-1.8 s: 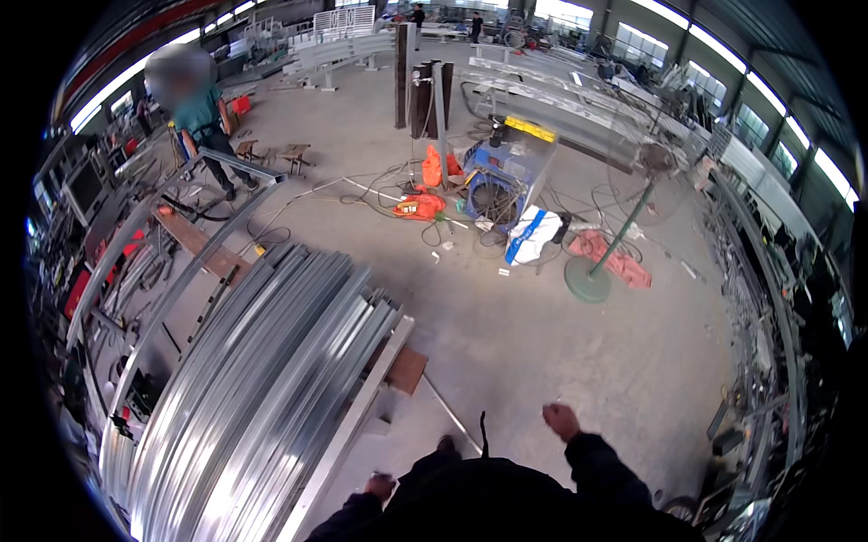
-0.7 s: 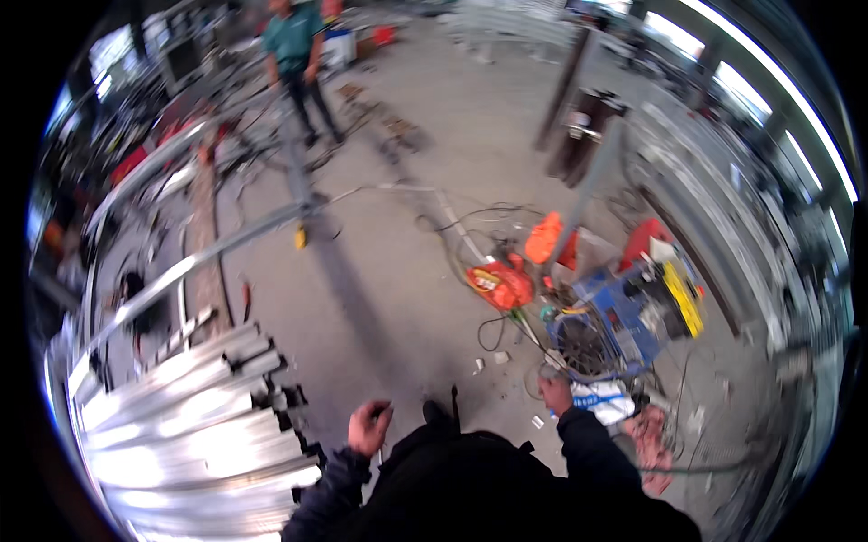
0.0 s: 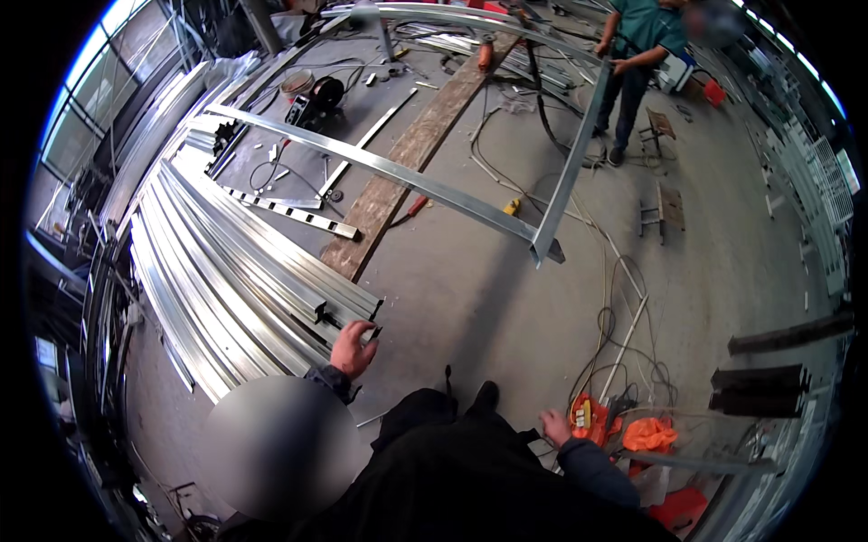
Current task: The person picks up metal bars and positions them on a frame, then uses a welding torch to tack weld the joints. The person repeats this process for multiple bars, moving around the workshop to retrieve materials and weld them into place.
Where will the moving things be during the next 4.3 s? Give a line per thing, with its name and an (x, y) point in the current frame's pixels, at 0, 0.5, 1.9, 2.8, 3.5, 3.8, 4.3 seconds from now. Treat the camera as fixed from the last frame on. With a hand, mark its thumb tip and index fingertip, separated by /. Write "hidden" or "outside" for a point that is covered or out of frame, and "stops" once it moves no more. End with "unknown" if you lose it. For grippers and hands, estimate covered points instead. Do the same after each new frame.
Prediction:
left hand: (374, 343)/(372, 328) (308, 251)/(298, 232) (308, 266)/(299, 252) stops
right hand: (542, 414)/(541, 419) (443, 285)/(446, 288) (396, 229)/(396, 219) (402, 238)/(398, 230) (415, 245)/(410, 237) (405, 234)/(398, 226) (406, 242)/(401, 237)

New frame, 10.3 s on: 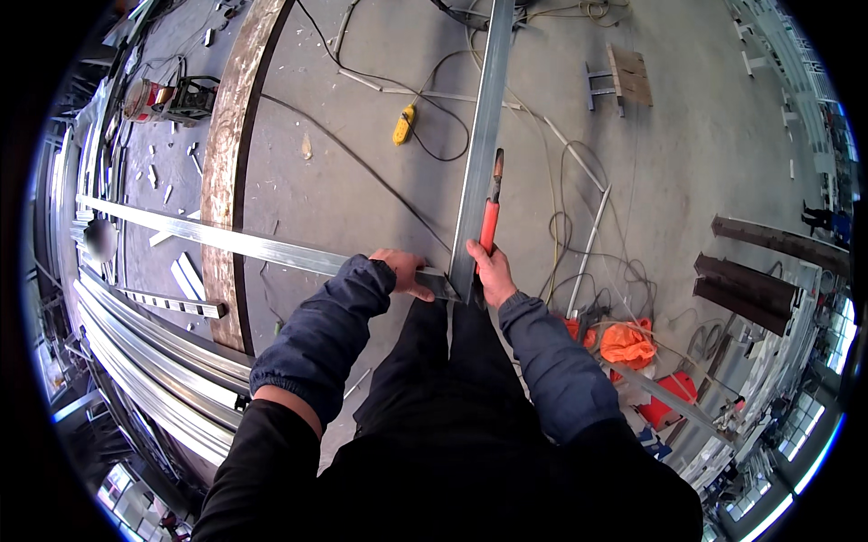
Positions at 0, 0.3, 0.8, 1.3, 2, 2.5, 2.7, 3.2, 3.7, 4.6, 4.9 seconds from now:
galvanized steel crossbar: (487, 122) (483, 118) (477, 127) (480, 73) (498, 62) (498, 39) (505, 40) (504, 34) (499, 62) stops
long galvanized steel bar with end plates: (251, 245) (259, 249) (262, 252) (225, 249) (221, 236) (215, 235) (210, 232) (211, 231) (215, 233) stops
left hand: (432, 299)/(421, 270) (454, 280)/(438, 263) (451, 286)/(456, 268) (322, 293)/(327, 244) (316, 276)/(301, 247) stops
right hand: (471, 242)/(468, 244) (469, 237)/(464, 238) (467, 237)/(462, 241) (462, 239)/(457, 240) (472, 247)/(472, 246) (472, 243)/(470, 240) (480, 245)/(477, 240) (488, 241)/(484, 235) (483, 245)/(478, 242) (469, 246)/(464, 245) (468, 249)/(468, 242)

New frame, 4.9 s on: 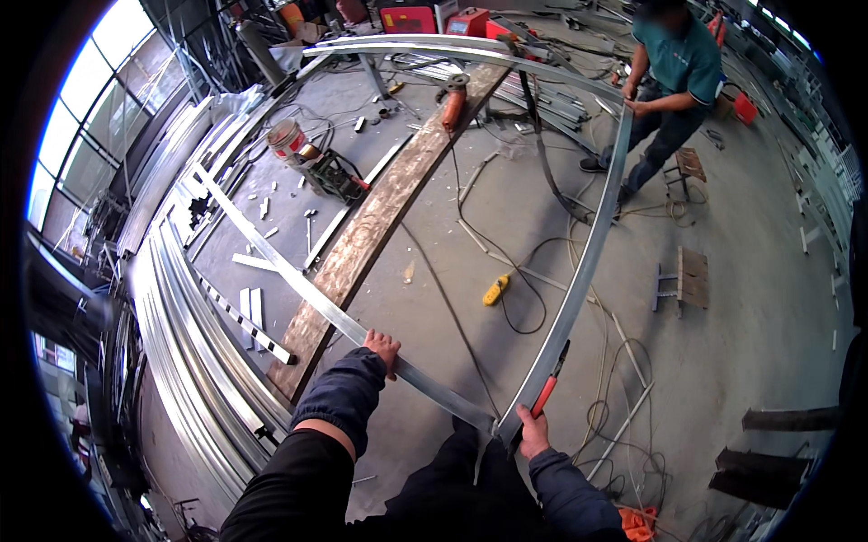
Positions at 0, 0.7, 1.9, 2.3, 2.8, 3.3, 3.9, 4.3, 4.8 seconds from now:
red-handled welding torch: (544, 394) (542, 392) (556, 390) (531, 384) (526, 407) (488, 410) (449, 297) (429, 315) (402, 324)
galvanized steel crossbar: (589, 264) (583, 257) (591, 292) (571, 284) (565, 281) (566, 271) (579, 247) stops
long galvanized steel bar with end plates: (323, 305) (307, 295) (327, 308) (324, 309) (325, 306) (309, 292) (287, 268) stops
left hand: (390, 379)/(393, 349) (390, 380)/(393, 350) (417, 399)/(421, 368) (472, 415)/(473, 391) (483, 405)/(478, 382) (462, 402)/(462, 378) (313, 408)/(316, 399) (337, 475)/(336, 468) (332, 501)/(332, 493)
right hand: (521, 406)/(522, 401) (522, 402)/(521, 399) (531, 402)/(529, 401) (507, 394)/(506, 401) (503, 417)/(505, 415) (464, 425)/(461, 425) (431, 301)/(433, 302) (413, 328)/(428, 308) (408, 334)/(420, 310)

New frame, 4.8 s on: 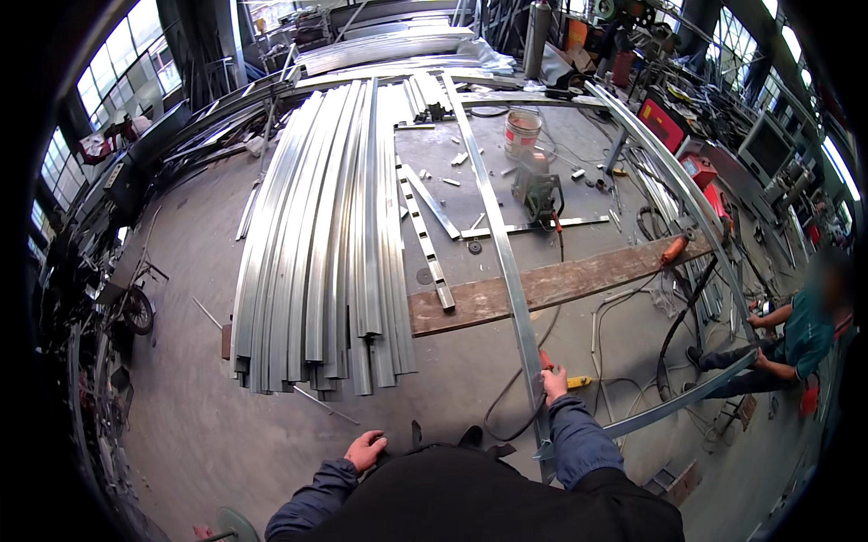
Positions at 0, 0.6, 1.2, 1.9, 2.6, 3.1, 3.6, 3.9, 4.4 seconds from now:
left hand: (387, 440)/(383, 432) (257, 479)/(259, 475) (233, 500)/(233, 497) (152, 365)/(153, 360) (176, 254)/(179, 256) (228, 137)/(230, 138) (249, 127)/(250, 129) (299, 81)/(303, 80) (355, 72)/(360, 75)
right hand: (547, 371)/(563, 362) (503, 401)/(526, 389) (218, 301)/(224, 294) (191, 329)/(201, 336) (215, 190)/(222, 192) (246, 145)/(247, 154) (322, 91)/(329, 89) (327, 98)/(333, 98) (346, 84)/(348, 87)

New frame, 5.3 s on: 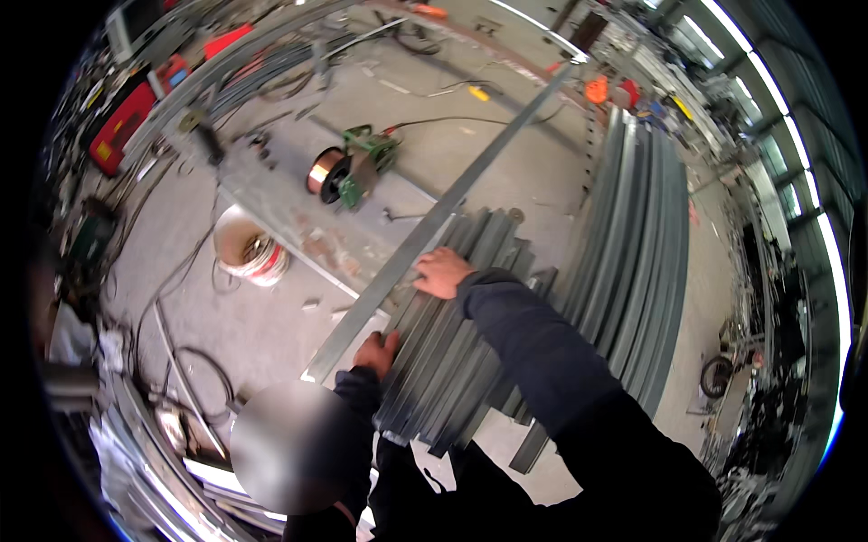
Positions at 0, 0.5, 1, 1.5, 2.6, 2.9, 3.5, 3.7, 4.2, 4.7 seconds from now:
bundle of short steel tubes: (427, 318) (436, 310) (436, 318) (425, 329) (416, 510) outside outside (298, 469) stops
left hand: (399, 333)/(381, 334) (399, 317)/(387, 325) (415, 323)/(408, 323) (407, 346)/(417, 346) (432, 540)/(401, 523) outside outside outside (419, 399)/(395, 387) (440, 389)/(443, 373)
right hand: (422, 285)/(424, 269) (466, 314)/(494, 299) (438, 328)/(482, 315) (437, 346)/(466, 323) (442, 534)/(430, 504) outside outside outside (462, 379)/(490, 357) (450, 377)/(487, 355)

